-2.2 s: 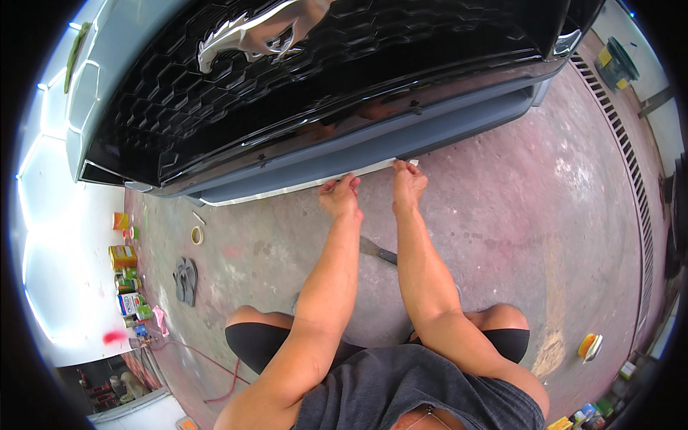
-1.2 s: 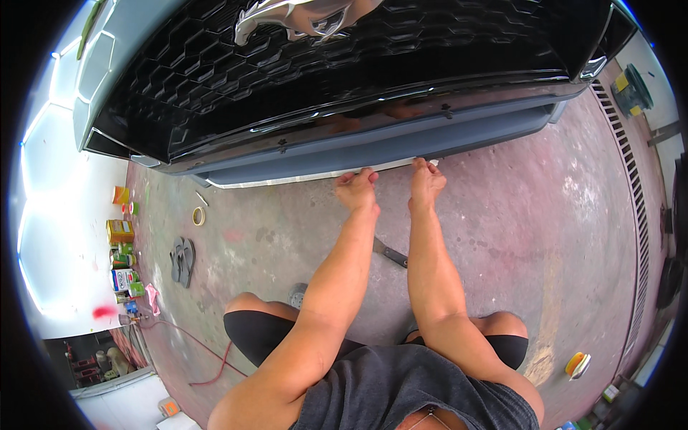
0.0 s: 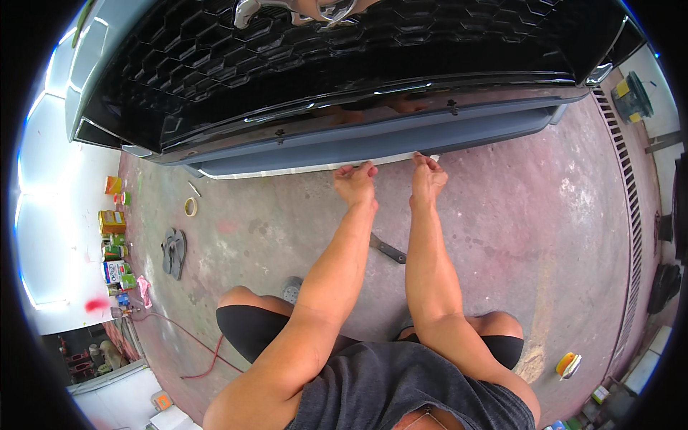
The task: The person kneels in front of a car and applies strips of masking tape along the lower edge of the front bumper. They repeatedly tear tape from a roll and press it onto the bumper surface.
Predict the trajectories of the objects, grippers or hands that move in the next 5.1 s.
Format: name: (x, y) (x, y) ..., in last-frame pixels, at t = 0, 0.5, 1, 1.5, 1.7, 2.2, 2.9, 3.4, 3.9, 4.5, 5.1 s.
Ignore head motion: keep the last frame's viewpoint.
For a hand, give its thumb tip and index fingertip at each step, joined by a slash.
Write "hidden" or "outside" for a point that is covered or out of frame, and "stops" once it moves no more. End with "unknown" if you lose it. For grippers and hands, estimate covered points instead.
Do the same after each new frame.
white masking tape roll: (434, 160) (433, 160) (433, 160) (435, 160) (433, 161) (434, 161) (438, 163) (440, 170) (445, 175) (459, 174) (413, 171)
left hand: (370, 162)/(350, 166) (364, 161)/(349, 166) (371, 162)/(350, 165) (369, 162)/(350, 165) (369, 161)/(350, 165) (370, 162)/(351, 166) (368, 162)/(350, 163) (390, 193)/(398, 162) (361, 201)/(371, 172) (367, 201)/(386, 174) (355, 198)/(369, 170)
right hand: (417, 153)/(417, 158) (416, 153)/(415, 158) (419, 156)/(415, 159) (418, 157)/(416, 159) (418, 156)/(416, 160) (417, 153)/(416, 159) (418, 153)/(419, 162) (407, 156)/(428, 163) (411, 159)/(432, 171) (440, 152)/(459, 169) (389, 158)/(412, 166)

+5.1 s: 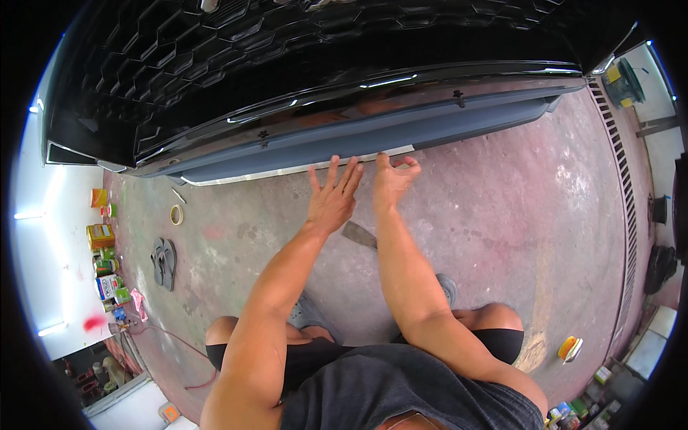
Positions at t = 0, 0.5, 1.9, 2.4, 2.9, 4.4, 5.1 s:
white masking tape roll: (406, 166) (439, 165) (373, 223) (376, 211) (376, 205) (391, 214) (419, 215)
putty knife with black handle: (362, 235) (362, 235) (401, 191) (383, 173) (382, 166) (493, 220) (449, 229)
left hand: (346, 196)/(359, 166) (344, 201)/(348, 173) (361, 209)/(366, 206) (364, 197)/(366, 194) (365, 192)/(367, 190) (384, 206)/(379, 205) (415, 203)/(410, 198)
right hand: (381, 153)/(405, 160) (416, 145)/(439, 156) (438, 189)/(412, 174) (414, 173)/(389, 157) (413, 167)/(388, 152) (509, 241)/(502, 208) (458, 234)/(454, 212)

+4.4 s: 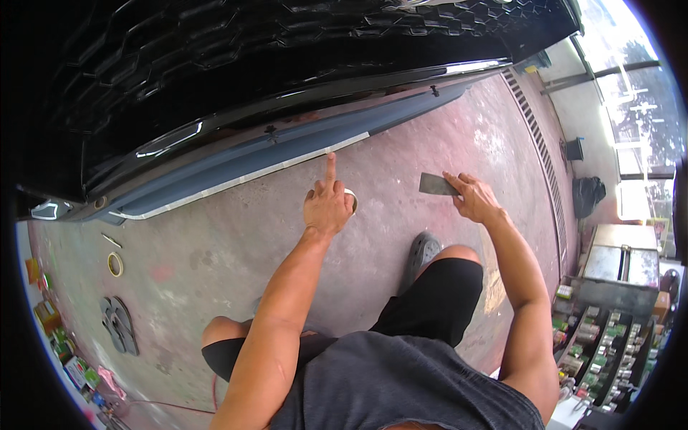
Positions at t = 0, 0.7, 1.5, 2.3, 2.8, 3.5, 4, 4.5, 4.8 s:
white masking tape roll: (349, 201) (373, 197) (433, 177) (426, 177) (426, 186) (425, 192) (426, 187) (423, 186) (416, 172)
putty knife with black handle: (444, 186) (397, 204) stops
strip of masking tape: hidden hidden hidden (416, 180) (408, 183) (404, 191) (409, 192) (366, 177) (397, 163)
left hand: (341, 195)/(335, 195) (369, 186)/(361, 183) (419, 165)/(417, 159) (416, 172)/(410, 175) (396, 172)/(392, 177) (416, 184)/(400, 183) (420, 190)/(408, 182) (378, 174)/(355, 172) (399, 166)/(380, 161)
right hand: (459, 200)/(447, 175) (404, 207)/(397, 189) (441, 193)/(431, 187) (427, 188)/(422, 166) (432, 192)/(422, 160) (433, 198)/(417, 170) (430, 193)/(417, 176) (423, 190)/(416, 184) (413, 170)/(405, 170)

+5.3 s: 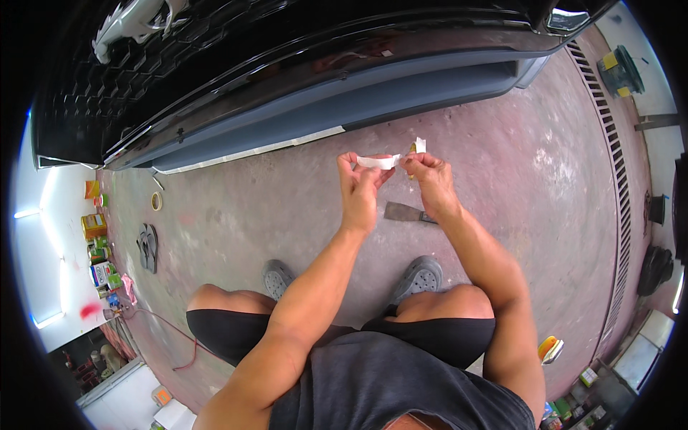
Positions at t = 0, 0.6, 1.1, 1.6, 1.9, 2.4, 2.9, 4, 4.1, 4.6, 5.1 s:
white masking tape roll: (416, 154) (400, 149) (401, 138) (398, 138) (399, 137) (399, 133) (407, 128) stops
strip of masking tape: (377, 162) (371, 132) (365, 128) (361, 126) stops
left hand: (374, 168)/(360, 156) (348, 137)/(348, 137) (342, 135)/(318, 142) (340, 132)/(316, 140) stops
right hand: (403, 160)/(404, 163) (399, 132)/(398, 134) (390, 127)/(390, 128) (388, 123)/(387, 125) (388, 122)/(387, 125) stops

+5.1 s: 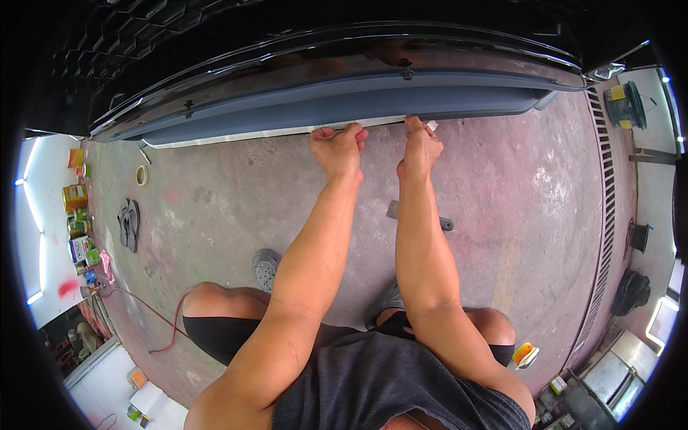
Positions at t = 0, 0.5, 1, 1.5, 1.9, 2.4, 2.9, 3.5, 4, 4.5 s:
white masking tape roll: (430, 128) (431, 128) (430, 128) (434, 127) (433, 128) (432, 127) (434, 128) (433, 128) (446, 131) (457, 142)
left hand: (357, 122)/(334, 127) (359, 122)/(333, 127) (358, 122)/(332, 126) (361, 121)/(337, 125) (361, 121)/(336, 126) (361, 122)/(336, 126) (362, 121)/(337, 127) (362, 121)/(338, 127) (354, 139)/(332, 128) (365, 161)/(375, 126)
right hand: (409, 117)/(409, 120) (410, 116)/(410, 118) (410, 116)/(410, 119) (414, 115)/(414, 118) (413, 115)/(413, 118) (414, 116)/(413, 120) (416, 114)/(413, 118) (416, 118)/(415, 121) (420, 113)/(425, 125) (418, 121)/(436, 136)

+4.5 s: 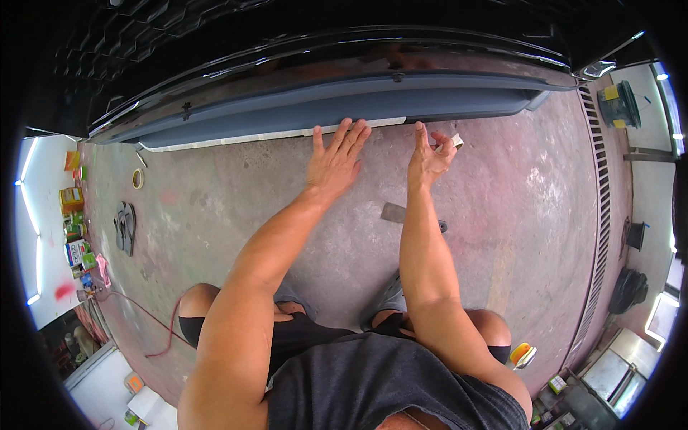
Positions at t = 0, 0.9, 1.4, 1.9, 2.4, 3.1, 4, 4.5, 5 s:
white masking tape roll: (449, 144) (368, 177) (317, 192) (331, 200) (332, 201) (336, 204) hidden hidden hidden
putty knife with black handle: (397, 214) (397, 214) (397, 214) (397, 214) (396, 183) (381, 141) (427, 133) (413, 145) (421, 136)
left hand: (359, 164)/(368, 129) (358, 176)/(362, 169) (306, 190)/(312, 183) (321, 190)/(324, 182) (331, 186)/(327, 169) (332, 190)/(332, 171) (336, 164)/(358, 120) (333, 164)/(353, 123) (326, 167)/(336, 128)
right hand: (411, 124)/(429, 138) (388, 163)/(389, 144) (332, 165)/(334, 131) (427, 209)/(418, 196) (412, 190)/(393, 173) (401, 147)/(382, 129) (448, 138)/(431, 122) (437, 152)/(417, 133) (452, 152)/(437, 132)

